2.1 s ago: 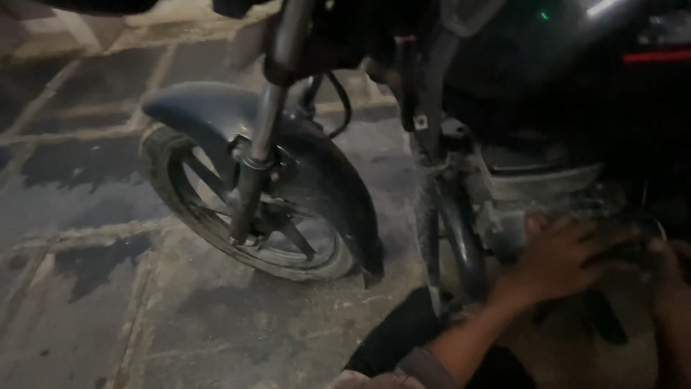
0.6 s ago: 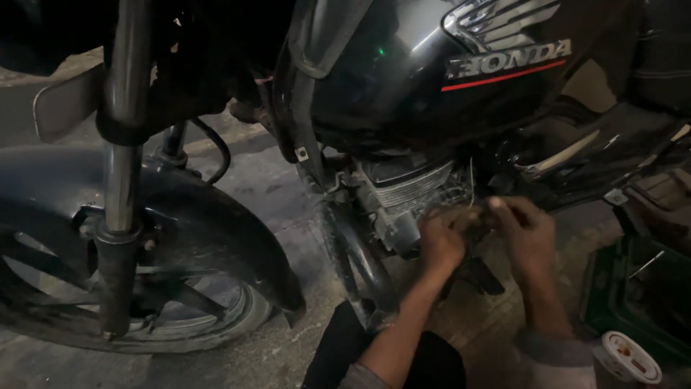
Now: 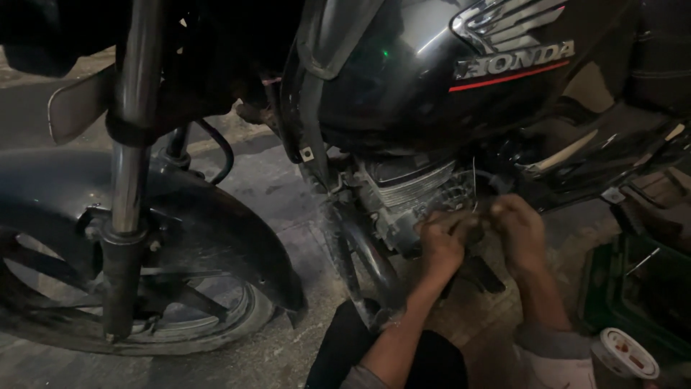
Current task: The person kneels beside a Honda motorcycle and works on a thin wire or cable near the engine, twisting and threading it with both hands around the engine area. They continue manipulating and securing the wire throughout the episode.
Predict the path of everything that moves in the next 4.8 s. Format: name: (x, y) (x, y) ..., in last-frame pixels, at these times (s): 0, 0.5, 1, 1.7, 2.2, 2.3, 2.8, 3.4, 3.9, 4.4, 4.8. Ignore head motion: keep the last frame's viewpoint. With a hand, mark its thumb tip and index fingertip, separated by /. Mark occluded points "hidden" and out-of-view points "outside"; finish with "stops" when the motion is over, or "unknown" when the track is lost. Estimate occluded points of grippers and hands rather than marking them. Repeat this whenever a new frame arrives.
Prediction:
thin metal wire: (475, 206) (480, 207) (481, 208) (491, 204) (480, 208) (479, 207) (471, 222) (479, 205) (489, 209) hidden hidden
left hand: (467, 222)/(471, 215) (469, 212)/(480, 202) (469, 263)/(464, 265) (494, 225)/(496, 212) (473, 216)/(481, 205) (475, 217)/(480, 203) (468, 270)/(465, 267) (446, 240)/(449, 228) (484, 226)/(501, 218) (455, 207)/(461, 204) (440, 204)/(439, 205)
right hand: (496, 209)/(490, 210) (497, 219)/(495, 222) (489, 242)/(483, 244) (499, 262)/(490, 261) (512, 218)/(514, 209) (502, 219)/(503, 208) (512, 245)/(525, 234) (495, 261)/(495, 255) (529, 221)/(531, 211) (465, 196)/(464, 190) (440, 194)/(442, 186)

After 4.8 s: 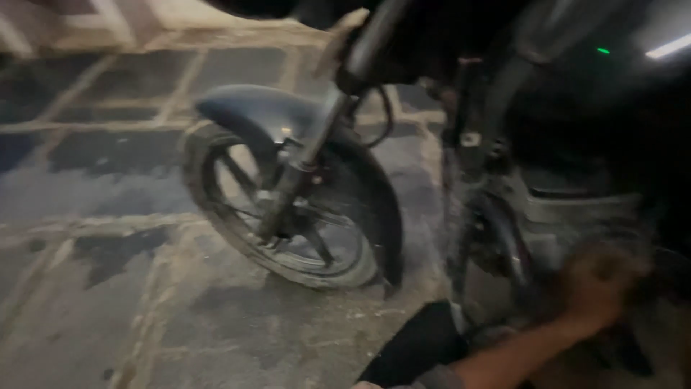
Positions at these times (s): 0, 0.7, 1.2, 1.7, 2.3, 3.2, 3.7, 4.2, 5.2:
thin metal wire: hidden outside outside outside outside outside outside outside (666, 281)
left hand: (630, 267)/(628, 269) outside (682, 299)/outside (690, 293)/outside outside (682, 303)/(685, 294) (679, 301)/outside outside (648, 296)/(659, 297)
right hand: (640, 253)/(648, 245) (674, 336)/(661, 324) (688, 344)/(681, 342) outside outside outside (676, 331)/(688, 328) outside outside

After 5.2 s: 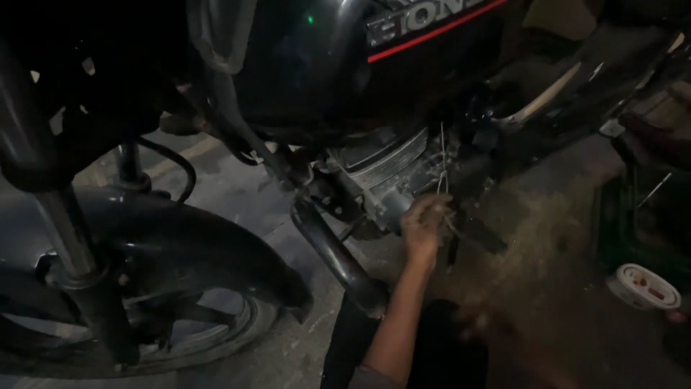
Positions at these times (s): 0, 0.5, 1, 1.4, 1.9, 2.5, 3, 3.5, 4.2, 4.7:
thin metal wire: (444, 184) (445, 182) (441, 184) (454, 185) (457, 183) (506, 167) (497, 170) (467, 181) (457, 189) (512, 166)
left hand: (441, 202)/(447, 197) (437, 202)/(446, 198) (435, 204)/(442, 203) (442, 209)/(448, 202) (448, 206)/(443, 195) (453, 286)/(453, 281) (472, 213)/(466, 196) (469, 184)/(458, 177) (455, 207)/(453, 207) (459, 325)/(455, 316)
right hand: (508, 302)/(482, 297) (442, 233)/(453, 223) (480, 212)/(486, 211) (456, 197)/(460, 193) (457, 201)/(457, 201) (517, 168)/(520, 166) (508, 175)/(508, 173) (477, 227)/(482, 209) (463, 204)/(473, 197) (521, 176)/(536, 163)

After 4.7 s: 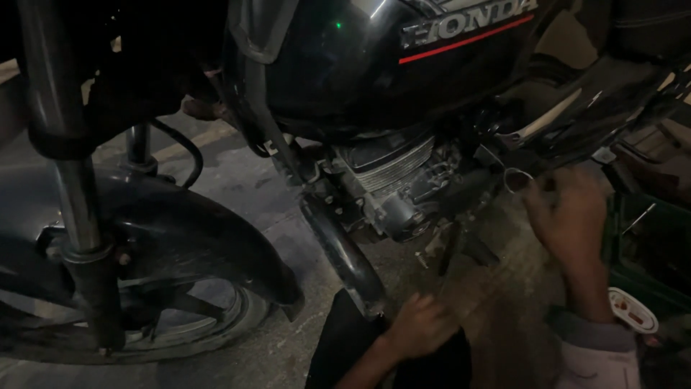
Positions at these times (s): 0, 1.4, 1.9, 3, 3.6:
thin metal wire: (516, 180) (479, 189) (464, 195) (440, 204) (461, 199)
left hand: (452, 333)/(449, 324) (472, 193)/(476, 188) (456, 208)/(464, 196) (437, 279)/(435, 280) (457, 356)/(455, 367)
right hand: (525, 190)/(541, 179) (505, 199)/(507, 188) (485, 214)/(487, 205) (496, 257)/(492, 251) (456, 230)/(450, 227)

